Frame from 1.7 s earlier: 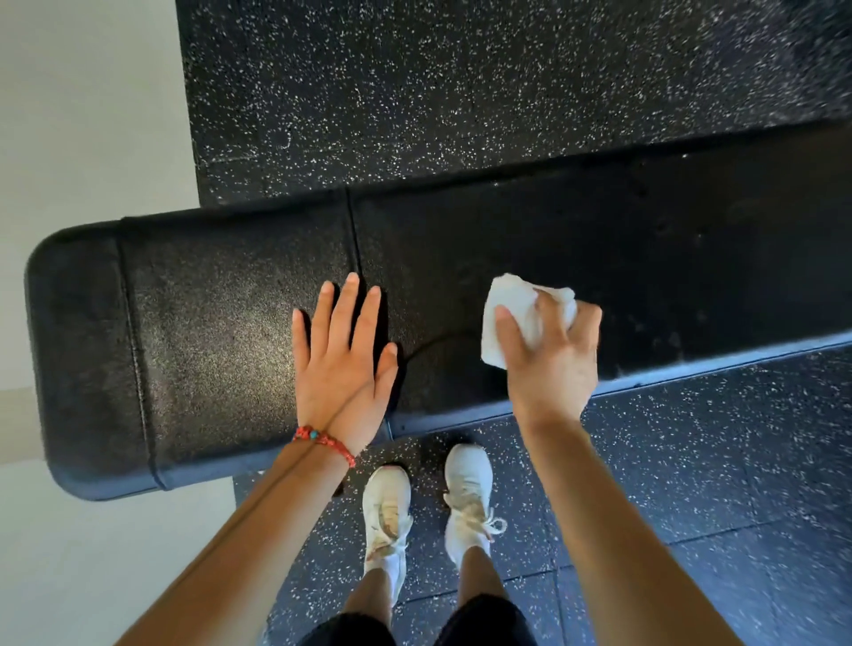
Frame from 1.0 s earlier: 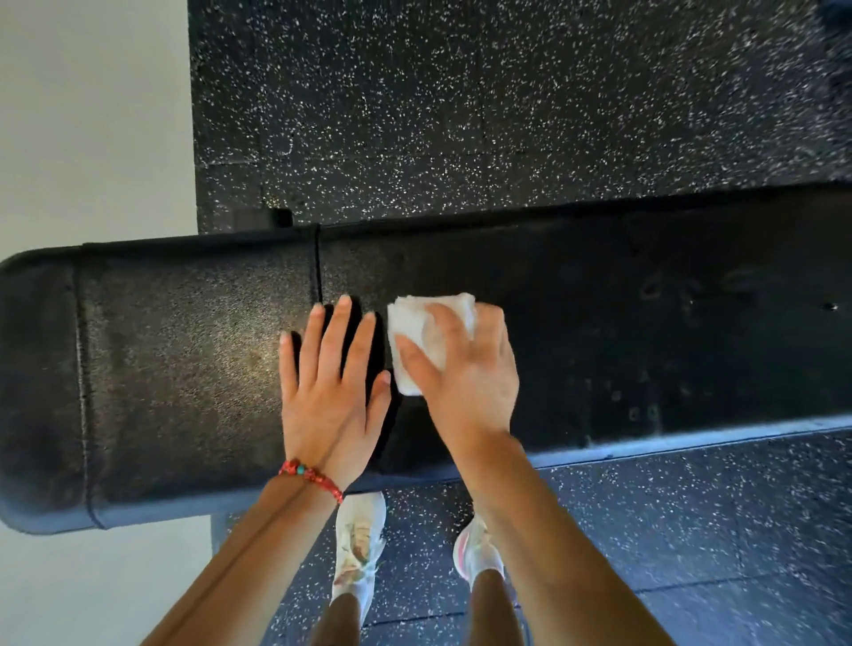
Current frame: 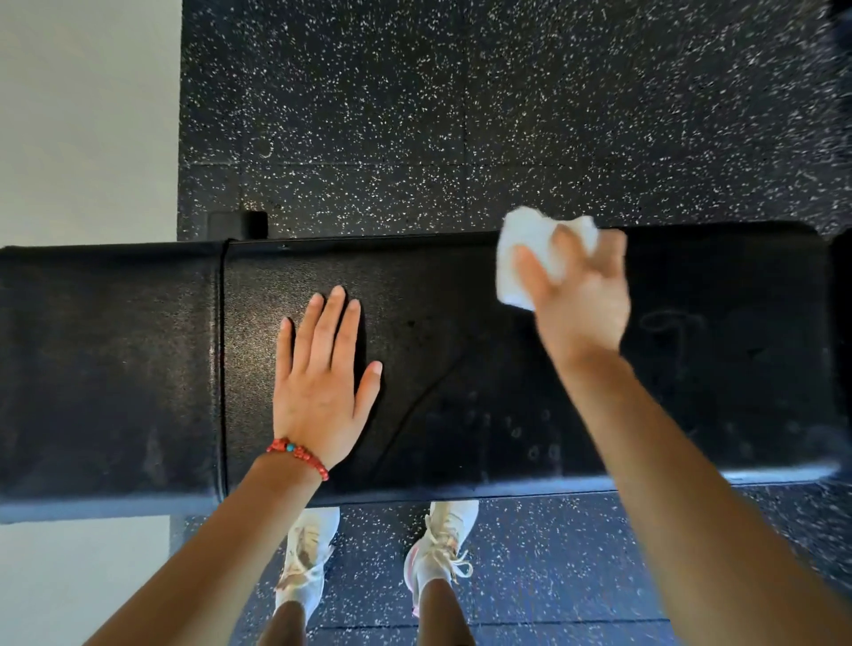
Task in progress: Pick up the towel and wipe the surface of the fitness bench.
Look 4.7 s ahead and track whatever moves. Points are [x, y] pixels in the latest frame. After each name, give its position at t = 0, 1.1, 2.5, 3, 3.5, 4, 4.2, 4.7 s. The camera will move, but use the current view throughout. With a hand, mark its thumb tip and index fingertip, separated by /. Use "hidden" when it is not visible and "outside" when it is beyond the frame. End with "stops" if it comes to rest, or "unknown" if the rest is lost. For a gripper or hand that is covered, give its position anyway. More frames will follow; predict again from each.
folded white towel: [543, 258] [469, 411] [636, 371] [651, 275] [706, 308] [761, 407] [767, 320] [815, 388]
left hand: [372, 356]/[348, 303] [388, 409]/[370, 353] [512, 385]/[483, 335] [557, 339]/[533, 290] [619, 344]/[590, 293] [654, 331]/[633, 279] [660, 329]/[641, 277] [710, 323]/[699, 272]
right hand: [513, 253]/[544, 242] [454, 412]/[479, 395] [614, 366]/[633, 350] [631, 270]/[649, 262] [686, 295]/[702, 290] [741, 390]/[747, 375] [749, 299]/[764, 302] [802, 369]/[803, 368]

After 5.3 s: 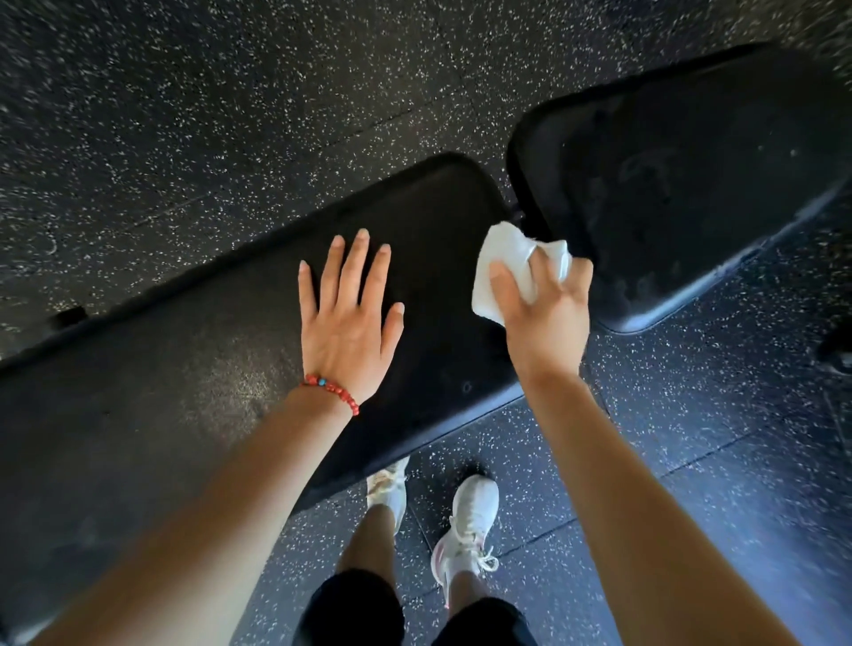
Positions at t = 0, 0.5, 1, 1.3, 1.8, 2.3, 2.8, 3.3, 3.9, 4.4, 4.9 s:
folded white towel: [516, 273] [466, 394] [571, 348] [676, 264] [627, 148] [598, 129] [717, 70] [800, 62] [809, 102] [816, 81] [739, 231]
left hand: [395, 300]/[378, 251] [373, 397]/[356, 350] [461, 339]/[447, 288] [531, 277]/[507, 235] [525, 255]/[488, 218] [515, 227]/[479, 189] [592, 177]/[562, 133] [597, 177]/[561, 135] [618, 186]/[585, 142] [620, 195]/[591, 150] [607, 214]/[597, 162]
right hand: [492, 265]/[518, 261] [439, 388]/[464, 366] [553, 331]/[571, 327] [656, 251]/[681, 226] [601, 143]/[640, 109] [570, 123]/[607, 95] [701, 53]/[737, 46] [784, 40]/[808, 45] [787, 92]/[813, 85] [813, 60]/[834, 64] [718, 217]/[745, 212]

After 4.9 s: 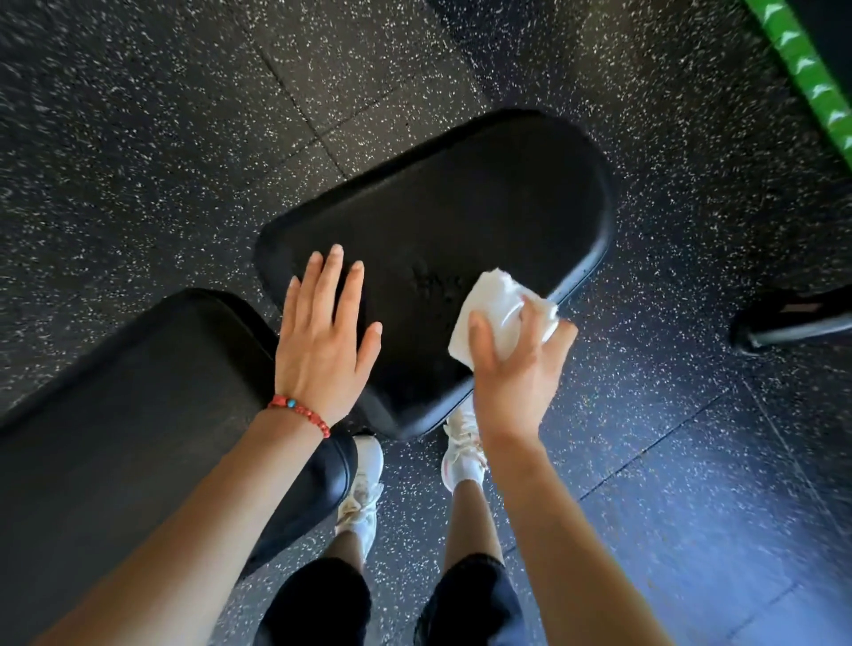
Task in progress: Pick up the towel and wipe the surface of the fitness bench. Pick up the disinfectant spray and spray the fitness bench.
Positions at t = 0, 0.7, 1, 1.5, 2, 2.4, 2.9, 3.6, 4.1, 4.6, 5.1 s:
folded white towel: [501, 320] [433, 345] [440, 273] [435, 408] [617, 529] outside hidden hidden hidden hidden hidden
left hand: [370, 320]/[351, 267] [339, 344]/[328, 292] [339, 346]/[328, 293] [364, 400]/[353, 342] [388, 490]/[376, 397] [670, 580]/[693, 410] unknown
right hand: [473, 312]/[509, 294] [401, 336]/[442, 319] [413, 267]/[460, 257] [414, 393]/[447, 375] [609, 501]/[646, 473] outside unknown

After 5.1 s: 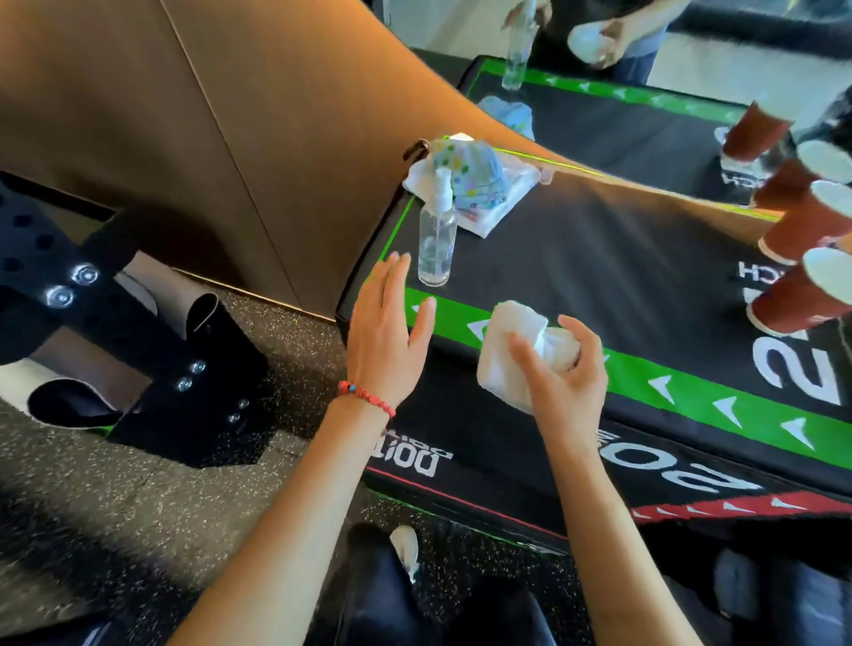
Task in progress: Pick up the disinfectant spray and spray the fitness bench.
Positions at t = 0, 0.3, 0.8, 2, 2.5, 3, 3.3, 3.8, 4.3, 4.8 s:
folded white towel: [523, 356] [520, 318] [513, 289] outside outside outside outside outside hidden hidden
small clear spray bottle: [437, 233] [440, 229] [417, 237] outside outside outside outside outside hidden hidden
left hand: [424, 298]/[403, 258] [448, 223]/[424, 197] [430, 199]/[422, 209] outside unknown
right hand: [514, 336]/[554, 314] [511, 297]/[552, 281] [503, 271]/[541, 252] outside/[285, 638] outside unknown

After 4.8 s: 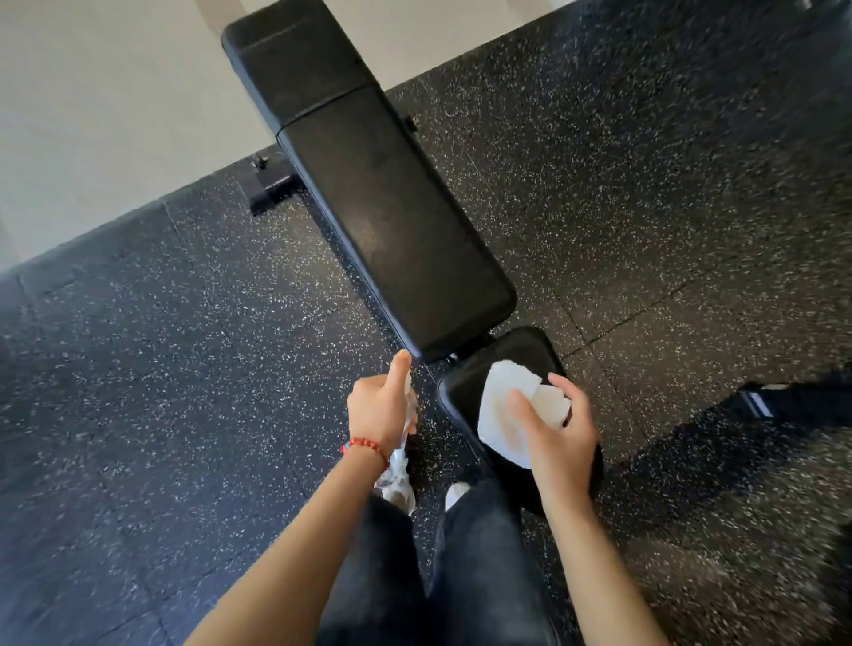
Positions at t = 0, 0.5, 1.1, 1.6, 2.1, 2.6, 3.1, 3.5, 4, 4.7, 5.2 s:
folded white towel: [519, 412] [493, 299] [401, 183] [288, 76] outside outside outside outside outside outside outside
small clear spray bottle: [401, 426] [380, 325] [294, 192] [188, 82] [163, 7] outside outside outside outside outside outside
left hand: [404, 350]/[407, 413] [378, 260]/[387, 307] [291, 139]/[296, 173] [194, 36]/[182, 69] outside outside outside outside outside outside outside
right hand: [510, 394]/[546, 371] [483, 284]/[515, 264] [388, 170]/[421, 150] [278, 62]/[314, 48] outside outside outside outside outside outside outside

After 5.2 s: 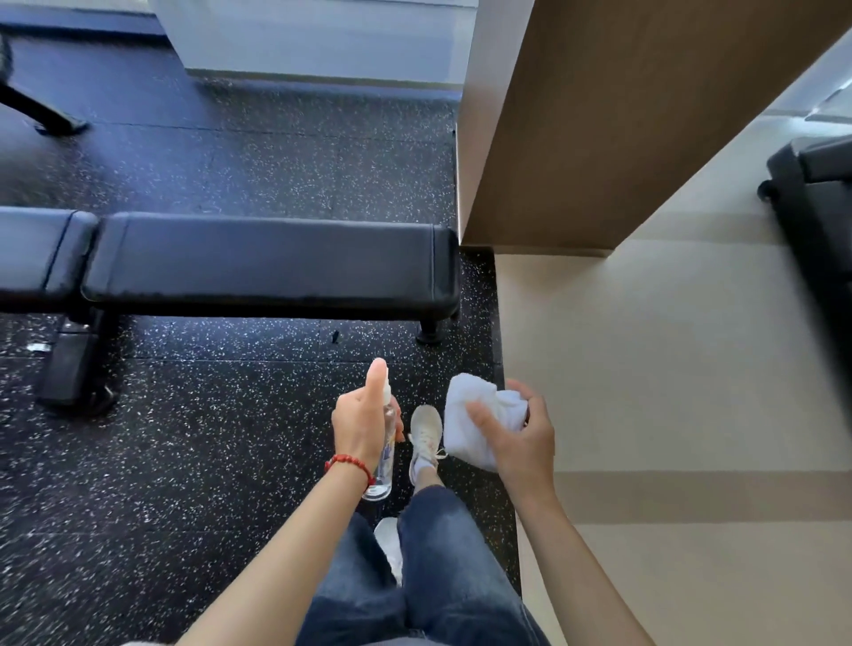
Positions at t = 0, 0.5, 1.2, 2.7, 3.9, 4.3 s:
folded white towel: [482, 420] [474, 284] [388, 230] [109, 182] outside outside
small clear spray bottle: [382, 434] [391, 295] [307, 263] [18, 238] outside outside
left hand: [381, 362]/[397, 415] [386, 242]/[402, 285] [302, 212]/[319, 258] outside/[38, 225] outside outside
right hand: [469, 404]/[501, 379] [460, 272]/[485, 254] [377, 219]/[403, 207] [94, 177]/[118, 156] outside outside

